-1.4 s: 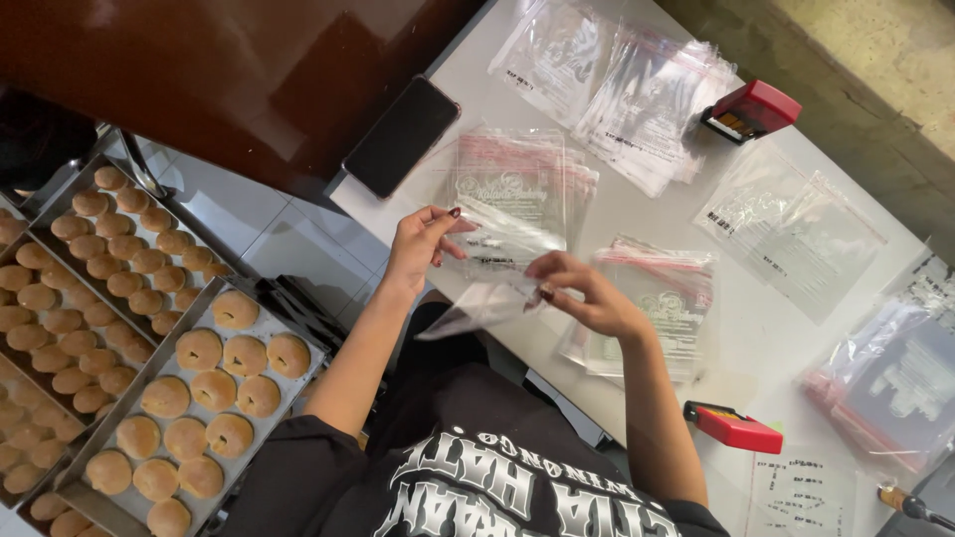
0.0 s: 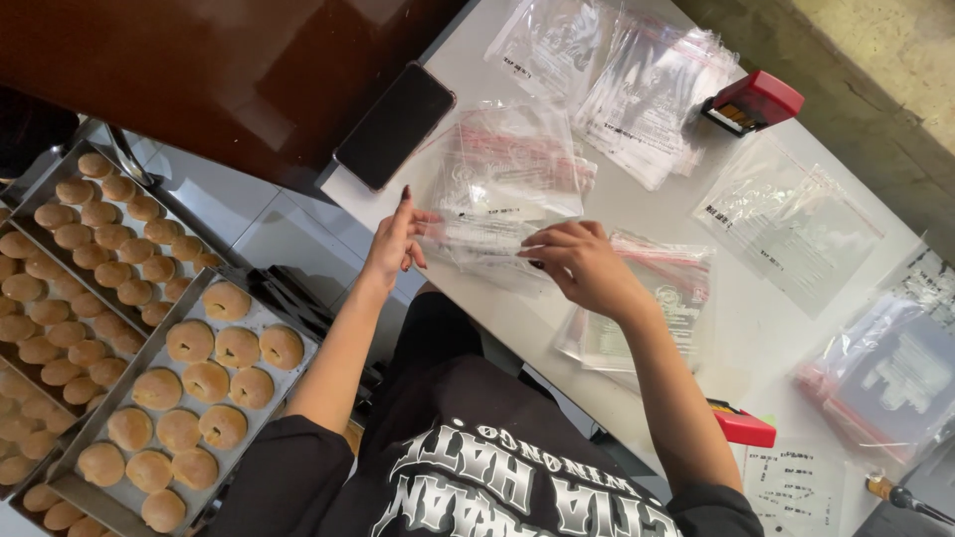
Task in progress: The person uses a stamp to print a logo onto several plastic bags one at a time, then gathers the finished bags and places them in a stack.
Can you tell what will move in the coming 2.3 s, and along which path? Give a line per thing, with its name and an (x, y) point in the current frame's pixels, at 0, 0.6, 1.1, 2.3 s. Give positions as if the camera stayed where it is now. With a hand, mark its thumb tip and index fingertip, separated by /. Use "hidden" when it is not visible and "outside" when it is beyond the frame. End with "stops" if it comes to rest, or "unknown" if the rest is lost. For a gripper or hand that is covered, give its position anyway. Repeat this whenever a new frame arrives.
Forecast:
clear printed plastic bag: (492, 251) (477, 317) (507, 234) (507, 247)
bunch of clear printed plastic bags: (500, 194) (508, 198) (522, 177) (522, 177)
left hand: (406, 193)/(435, 222) (445, 228)/(425, 206) (460, 238)/(455, 215) (471, 248)/(470, 242)
right hand: (541, 265)/(528, 260) (540, 324)/(523, 323) (565, 240)/(558, 228) (617, 191)/(617, 185)

